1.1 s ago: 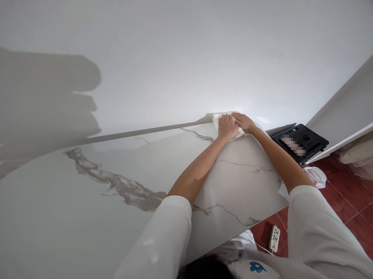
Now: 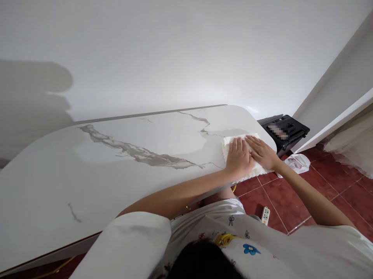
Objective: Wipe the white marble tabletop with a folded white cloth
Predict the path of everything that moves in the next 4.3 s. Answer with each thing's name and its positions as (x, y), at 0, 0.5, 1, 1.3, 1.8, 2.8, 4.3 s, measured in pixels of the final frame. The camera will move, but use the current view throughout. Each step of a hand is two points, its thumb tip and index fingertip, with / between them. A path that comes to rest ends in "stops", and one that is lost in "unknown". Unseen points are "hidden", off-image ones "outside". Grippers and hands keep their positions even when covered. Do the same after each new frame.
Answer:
folded white cloth: (245, 157) (253, 136) (239, 119) (234, 113) (212, 116) (118, 124) (118, 158)
left hand: (249, 153)/(243, 140) (258, 132)/(252, 122) (244, 114)/(239, 107) (239, 109)/(235, 103) (213, 113)/(212, 106) (111, 120)/(114, 114) (110, 151)/(115, 138)
right hand: (249, 151)/(243, 138) (257, 129)/(251, 122) (243, 112)/(239, 108) (239, 108)/(236, 104) (215, 111)/(212, 108) (114, 120)/(118, 114) (112, 150)/(113, 139)

